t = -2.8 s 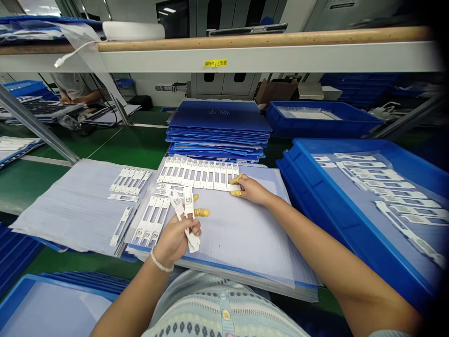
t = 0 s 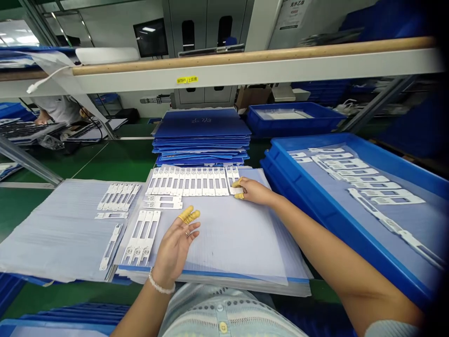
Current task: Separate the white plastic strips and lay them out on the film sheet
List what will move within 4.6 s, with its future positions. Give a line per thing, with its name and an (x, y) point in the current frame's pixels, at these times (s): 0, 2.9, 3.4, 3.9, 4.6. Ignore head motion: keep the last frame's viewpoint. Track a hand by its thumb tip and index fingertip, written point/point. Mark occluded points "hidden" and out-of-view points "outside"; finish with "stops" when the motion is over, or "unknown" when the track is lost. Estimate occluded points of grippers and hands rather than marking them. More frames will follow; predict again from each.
pair of white plastic strips: hidden (378, 182) (292, 161) (195, 209) (198, 237)
pair of white plastic strips: hidden (365, 172) (288, 152) (187, 218) (176, 251)
right hand: (236, 195)/(231, 188) (400, 192)/(374, 176) (291, 178)/(291, 156) (198, 218)/(197, 202) (232, 260)/(221, 225)

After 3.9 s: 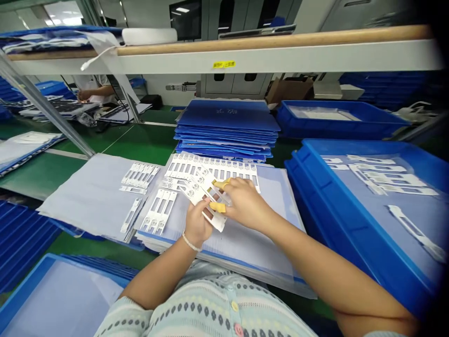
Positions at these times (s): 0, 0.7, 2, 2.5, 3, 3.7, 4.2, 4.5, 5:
pair of white plastic strips: (214, 192) (222, 212) (233, 204) (267, 178) stops
pair of white plastic strips: (203, 200) (194, 222) (206, 220) (206, 218) (206, 219) (208, 217) (208, 218) (209, 218) (214, 219)
left hand: (210, 196)/(208, 180) (199, 221)/(218, 190) (211, 215)/(221, 202) (210, 215)/(213, 213) (209, 212)/(213, 206) (215, 218)/(223, 183) (216, 220)/(224, 188) (217, 221)/(224, 199) (221, 220)/(223, 178)
right hand: (214, 202)/(214, 188) (245, 241)/(239, 210) (243, 231)/(232, 217) (269, 194)/(263, 185) (267, 195)/(263, 186) (226, 248)/(217, 230) (226, 264)/(216, 238) (244, 323)/(218, 296) (242, 305)/(226, 285)

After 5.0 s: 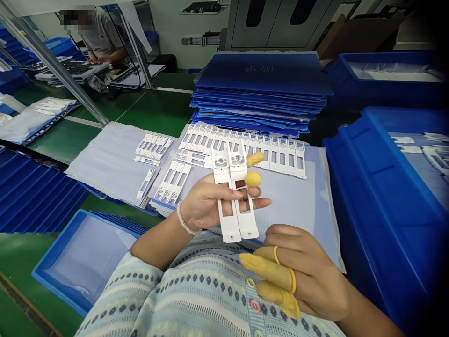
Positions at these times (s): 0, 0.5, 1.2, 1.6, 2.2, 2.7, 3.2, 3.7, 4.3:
pair of white plastic strips: (235, 196) (235, 198) (241, 194) (320, 153) (317, 159) stops
left hand: (245, 197)/(252, 149) (247, 200)/(250, 150) (260, 206)/(283, 185) (229, 179)/(230, 164) (230, 178)/(230, 165) (229, 179)/(229, 167) stops
right hand: (260, 285)/(244, 264) (265, 262)/(256, 256) (258, 239)/(233, 229) (308, 169)/(306, 160) (314, 177)/(310, 167) (308, 177)/(305, 167) (315, 171)/(312, 163) (309, 176)/(305, 171) (332, 165)/(322, 155)

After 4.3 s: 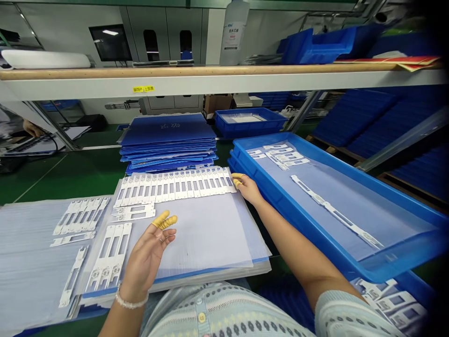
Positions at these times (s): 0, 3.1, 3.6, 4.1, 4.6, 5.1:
pair of white plastic strips: hidden (299, 152) (252, 152) (163, 220) (163, 239) (161, 253)
white plastic strip: hidden (295, 159) (252, 157) (156, 233) (148, 262) (139, 280)
right hand: (235, 181)/(228, 176) (307, 158)/(304, 151) (252, 164)/(247, 156) (175, 230)/(167, 221) (187, 265)/(175, 235) (191, 291)/(175, 254)

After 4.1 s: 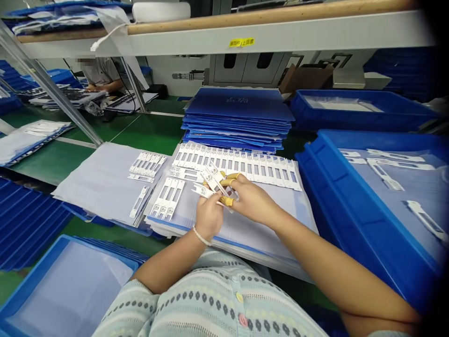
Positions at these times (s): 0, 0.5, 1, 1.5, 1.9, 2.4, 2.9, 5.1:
pair of white plastic strips: (217, 185) (217, 199) (221, 205) (208, 205) (219, 195) (224, 179) (223, 183) (232, 181)
white plastic strip: (209, 194) (204, 212) (204, 220) (199, 227) (211, 223) (193, 215) (162, 199) hidden
pair of white plastic strips: (428, 223) hidden hidden hidden hidden hidden hidden outside
left hand: (222, 189)/(217, 172) (205, 204)/(215, 176) (199, 209)/(218, 176) (196, 223)/(219, 182) (216, 229)/(216, 223) (200, 216)/(206, 199) (169, 200)/(172, 203) unknown
right hand: (226, 199)/(220, 188) (242, 230)/(234, 201) (247, 251)/(241, 214) (253, 261)/(246, 236) (229, 213)/(225, 212) (235, 189)/(232, 187) (235, 187)/(235, 189) outside

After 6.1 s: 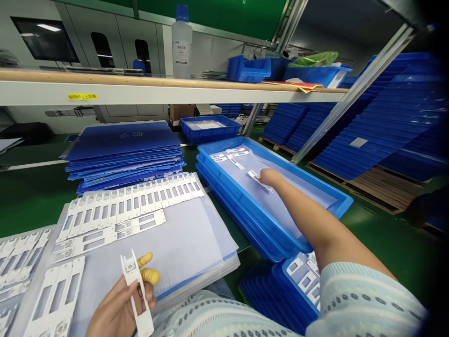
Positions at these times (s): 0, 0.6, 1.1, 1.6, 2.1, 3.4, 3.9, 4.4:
white plastic strip: (138, 295) (142, 285) (85, 310) (72, 333) outside outside outside outside
pair of white plastic strips: (260, 181) (161, 272) (107, 272) (103, 282) (99, 301) (109, 290) (105, 294) (102, 299)
left hand: (141, 275)/(143, 256) (137, 258)/(149, 249) (77, 299)/(88, 249) (57, 325)/(90, 255) outside/(83, 255) (62, 315)/(88, 252) (52, 324)/(83, 254) (59, 327)/(97, 260)
right hand: (258, 177)/(261, 176) (155, 261)/(157, 264) (131, 291)/(122, 252) (136, 309)/(125, 265) outside/(124, 280) outside (153, 334)/outside (144, 303)/(130, 309)

